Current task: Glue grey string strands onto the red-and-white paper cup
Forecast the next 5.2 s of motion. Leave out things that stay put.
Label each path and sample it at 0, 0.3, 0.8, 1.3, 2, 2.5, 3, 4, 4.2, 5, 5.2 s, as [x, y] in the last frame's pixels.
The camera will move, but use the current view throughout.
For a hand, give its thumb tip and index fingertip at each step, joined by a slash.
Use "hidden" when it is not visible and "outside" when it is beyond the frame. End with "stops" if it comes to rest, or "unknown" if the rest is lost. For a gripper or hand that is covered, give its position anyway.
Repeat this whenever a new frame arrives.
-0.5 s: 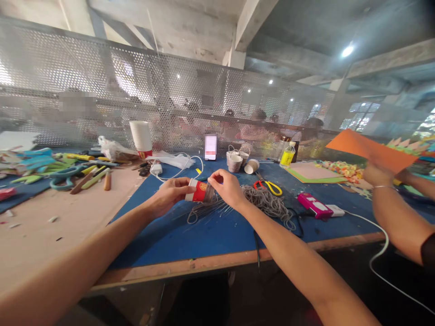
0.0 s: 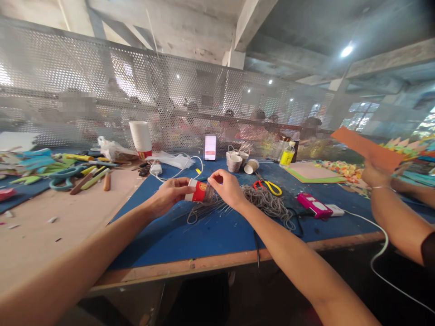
red-and-white paper cup: [200, 191] [200, 192] [199, 192] [199, 193] [200, 193] [199, 194] [200, 193] [193, 185] [194, 184] [189, 179] [190, 179]
left hand: [199, 189]/[198, 187] [199, 189]/[198, 188] [198, 189]/[198, 188] [198, 189]/[197, 188] [198, 190]/[197, 188] [198, 191]/[198, 190] [198, 189]/[199, 188] [192, 180]/[195, 179] [192, 182]/[195, 180] [185, 176]/[188, 176] [186, 176]/[187, 176]
right hand: [209, 179]/[211, 181] [209, 179]/[211, 181] [209, 180]/[211, 182] [209, 180]/[211, 183] [209, 181]/[210, 184] [208, 183]/[209, 185] [209, 180]/[209, 183] [203, 185]/[203, 176] [206, 181]/[205, 180] [219, 182]/[223, 180] [222, 186]/[225, 181]

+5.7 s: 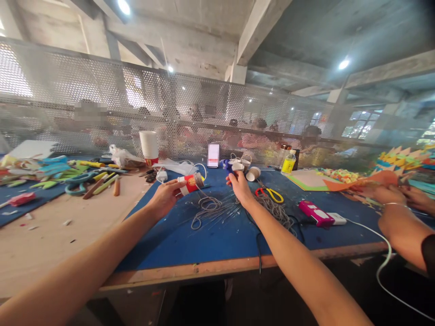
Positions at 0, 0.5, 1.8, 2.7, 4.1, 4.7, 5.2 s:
blue hot glue gun: [227, 167] [219, 175] [213, 183] stops
right hand: [228, 173]/[228, 173] [214, 181]/[216, 184] [207, 188]/[212, 186] stops

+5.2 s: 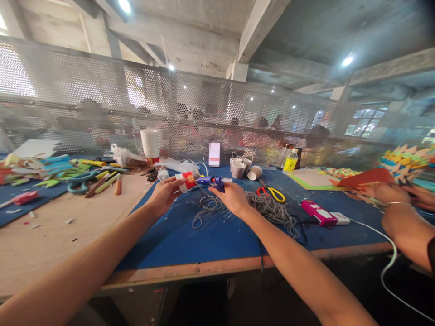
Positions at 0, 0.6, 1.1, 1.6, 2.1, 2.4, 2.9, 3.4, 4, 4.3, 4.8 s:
red-and-white paper cup: [189, 180] [189, 180] [188, 180] [189, 180] [193, 183] [196, 183] [195, 183] [197, 186] [203, 193] stops
blue hot glue gun: [213, 182] [213, 182] [214, 182] [223, 173] [228, 176] [225, 183] stops
left hand: [187, 179]/[187, 178] [188, 179]/[187, 176] [187, 178]/[186, 177] [185, 179]/[184, 177] [190, 181]/[189, 178] [193, 183]/[192, 181] [194, 183]/[193, 180] [199, 186]/[198, 183] [205, 193]/[205, 189] stops
right hand: [209, 188]/[214, 187] [209, 188]/[214, 187] [209, 188]/[214, 186] [218, 178]/[224, 177] [232, 184]/[234, 177] [231, 190]/[231, 184] [207, 189]/[207, 187] [209, 186]/[210, 189] [211, 184]/[211, 186] stops

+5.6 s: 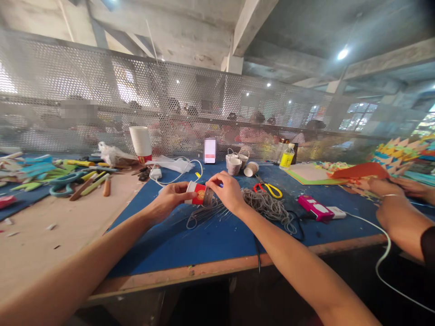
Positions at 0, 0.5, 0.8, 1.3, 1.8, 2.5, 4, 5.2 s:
red-and-white paper cup: [199, 195] [199, 195] [200, 195] [199, 194] [199, 194] [199, 195] [200, 196] [193, 181]
left hand: [199, 194]/[200, 191] [200, 195]/[201, 192] [199, 195]/[201, 192] [198, 194]/[201, 191] [199, 195]/[201, 191] [199, 195]/[201, 192] [199, 195]/[200, 193] [191, 182]/[192, 184]
right hand: [207, 182]/[208, 186] [207, 182]/[208, 186] [207, 182]/[209, 186] [208, 182]/[209, 185] [208, 182]/[210, 185] [208, 182]/[210, 186] [208, 184]/[209, 187] [201, 187]/[202, 174]

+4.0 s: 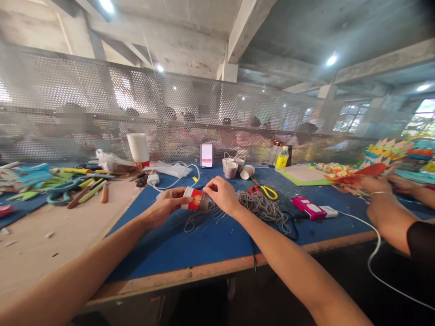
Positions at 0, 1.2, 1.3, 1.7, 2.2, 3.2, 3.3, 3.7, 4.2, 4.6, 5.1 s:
red-and-white paper cup: [196, 199] [190, 186] [191, 184] [192, 187] [190, 187] [185, 184] [185, 185] [186, 185] [183, 183] [181, 183] [179, 183]
blue hot glue gun: [215, 187] [215, 187] [215, 187] [215, 187] [215, 187] [215, 187] [215, 185] [216, 182] [211, 171] [204, 181] [203, 186]
grey string strand: [199, 217] [198, 208] stops
left hand: [196, 199]/[197, 197] [188, 186]/[189, 188] [189, 187]/[191, 187] [192, 189]/[194, 188] [188, 188]/[191, 188] [182, 185]/[185, 183] [182, 185]/[184, 184] [183, 184]/[184, 184] [181, 187]/[180, 182] [181, 184]/[180, 183] [180, 183]/[179, 182]
right hand: [204, 188]/[206, 191] [198, 191]/[199, 178] [200, 191]/[199, 177] [202, 194]/[202, 178] [202, 191]/[204, 185] [219, 186]/[222, 184] [218, 189]/[223, 186] [222, 186]/[223, 182] [209, 178]/[211, 177] [200, 188]/[203, 189] [199, 192]/[206, 193]

